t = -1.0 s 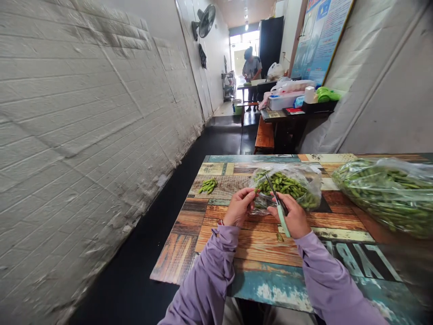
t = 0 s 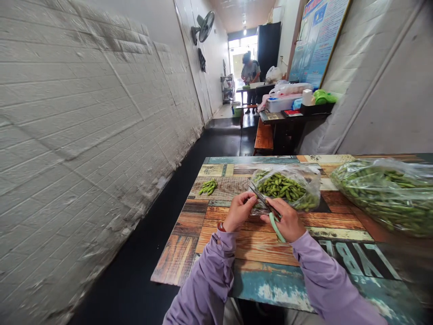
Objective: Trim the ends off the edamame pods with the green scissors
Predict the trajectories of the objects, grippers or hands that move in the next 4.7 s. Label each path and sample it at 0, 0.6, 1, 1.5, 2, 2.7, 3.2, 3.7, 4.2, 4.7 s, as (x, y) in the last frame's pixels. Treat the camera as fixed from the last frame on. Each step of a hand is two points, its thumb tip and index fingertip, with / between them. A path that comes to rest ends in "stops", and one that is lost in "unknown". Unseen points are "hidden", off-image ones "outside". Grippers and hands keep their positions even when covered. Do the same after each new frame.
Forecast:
left hand: (259, 198)/(259, 202) (245, 194)/(242, 192) (249, 197)/(246, 194) (253, 195)/(250, 191) (252, 194)/(249, 192) (253, 199)/(249, 197) (254, 199)/(249, 197) (253, 198)/(249, 197) (253, 199)/(248, 197) (244, 196)/(242, 193)
right hand: (264, 215)/(263, 200) (263, 215)/(263, 199) (262, 218)/(261, 202) (261, 217)/(261, 200) (262, 216)/(263, 197) (262, 218)/(261, 200) (261, 220)/(260, 201) (262, 220)/(260, 204) (262, 220)/(261, 204) (269, 207)/(270, 195)

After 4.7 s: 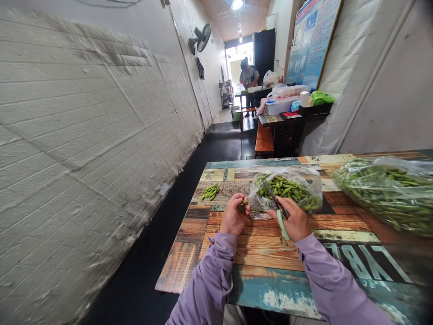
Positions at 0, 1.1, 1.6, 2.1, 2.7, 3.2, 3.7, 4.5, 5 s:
green-handled scissors: (279, 211) (281, 208) (278, 211) (270, 216) stops
left hand: (246, 200)/(243, 198) (258, 203)/(254, 202) (254, 201)/(255, 199) (255, 202)/(254, 200) (257, 205)/(257, 203) (257, 205)/(257, 204) (253, 202)/(249, 200) (248, 198)/(245, 198) (256, 202)/(252, 203)
right hand: (271, 211)/(272, 199) (273, 208)/(274, 196) (269, 212)/(270, 200) (265, 220)/(264, 205) (264, 222)/(263, 206) (264, 221)/(262, 208) (264, 222)/(262, 206) stops

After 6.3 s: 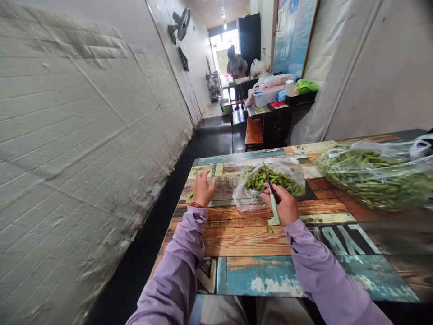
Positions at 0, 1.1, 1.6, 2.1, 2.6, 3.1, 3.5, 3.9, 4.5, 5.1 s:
green-handled scissors: (272, 194) (286, 187) (283, 189) (278, 194) (270, 198) (263, 206) (259, 209) stops
left hand: (215, 179)/(213, 173) (276, 185)/(278, 182) (248, 194)/(251, 186) (243, 198)/(245, 196) (242, 199)/(242, 198) (239, 194)/(241, 194) (240, 196)/(244, 194) (242, 197)/(245, 199) (245, 200)/(245, 201) (235, 196)/(233, 194)
right hand: (262, 195)/(264, 186) (278, 188)/(279, 178) (275, 188)/(277, 180) (266, 194)/(269, 185) (259, 200)/(261, 190) (253, 208)/(254, 195) (252, 213)/(251, 198) stops

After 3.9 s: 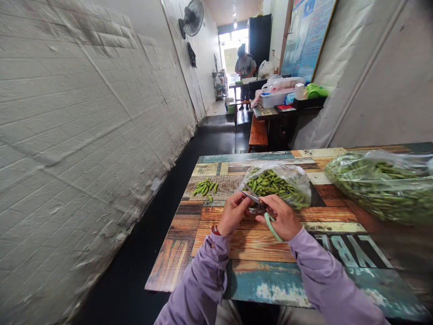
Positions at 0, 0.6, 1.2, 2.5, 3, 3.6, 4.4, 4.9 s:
green-handled scissors: (265, 211) (264, 211) (265, 211) (265, 208) (262, 224) stops
small clear plastic bag: (275, 186) (275, 186) (275, 186) (275, 186) (275, 186) (266, 185) (288, 169) (293, 185)
heap of untrimmed edamame pods: (273, 185) (273, 185) (273, 185) (273, 185) (273, 185) (273, 185) (292, 180) (305, 201)
few green edamame pods: (246, 199) (245, 200) (243, 197) (230, 198) (215, 187) hidden hidden hidden
left hand: (252, 199)/(254, 201) (254, 201)/(253, 203) (244, 197)/(241, 195) (229, 193)/(228, 191) (216, 185)/(216, 186) (238, 185)/(235, 183) (265, 146)/(267, 152) (269, 172)/(265, 178)
right hand: (259, 217)/(257, 201) (260, 217)/(257, 201) (258, 215)/(258, 199) (261, 212)/(261, 195) (265, 234)/(259, 213) (271, 187)/(261, 169) (318, 132)/(318, 137) (318, 186)/(312, 176)

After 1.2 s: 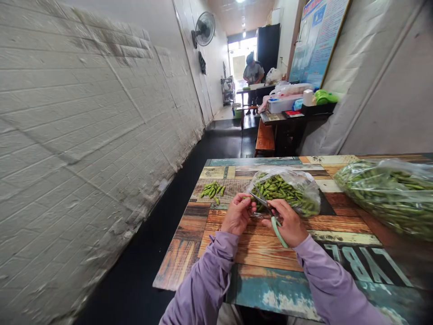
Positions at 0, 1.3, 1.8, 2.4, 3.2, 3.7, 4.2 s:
green-handled scissors: (272, 216) (273, 213) (269, 229) stops
small clear plastic bag: (283, 191) (283, 191) (283, 191) (274, 190) (297, 174) (303, 191) (304, 187)
heap of untrimmed edamame pods: (279, 191) (279, 191) (279, 191) (279, 191) (303, 185) (315, 207) (309, 199)
few green edamame pods: (251, 200) (237, 201) (223, 189) hidden hidden hidden hidden
left hand: (252, 200)/(248, 198) (237, 196)/(236, 194) (224, 187)/(224, 188) (246, 189)/(242, 187) (274, 151)/(276, 157) (278, 177)/(274, 182) (279, 182)/(282, 183)
right hand: (266, 219)/(266, 203) (268, 216)/(269, 199) (272, 239)/(266, 217) (279, 192)/(270, 173) (329, 138)/(328, 144) (329, 193)/(322, 182) (330, 187)/(325, 188)

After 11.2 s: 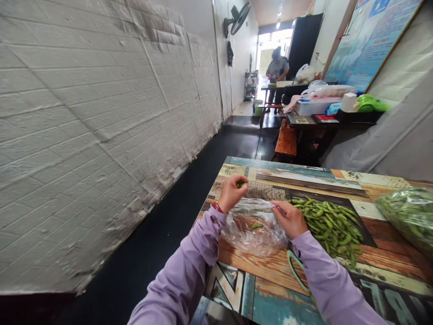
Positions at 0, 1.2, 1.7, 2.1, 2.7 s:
small clear plastic bag: (253, 227) (248, 235) (247, 234) (251, 235) (243, 207)
small bunch of trimmed edamame pods: (240, 184) (253, 231) (253, 231) (253, 231) (246, 216)
left hand: (244, 186)/(247, 184) (238, 200)/(240, 185) (244, 195)/(243, 193) (246, 212)/(249, 206) (228, 174)/(229, 179)
right hand: (274, 208)/(268, 204) (273, 216)/(263, 214) (273, 215)/(263, 212) (272, 211)/(266, 208) (282, 203)/(279, 193)

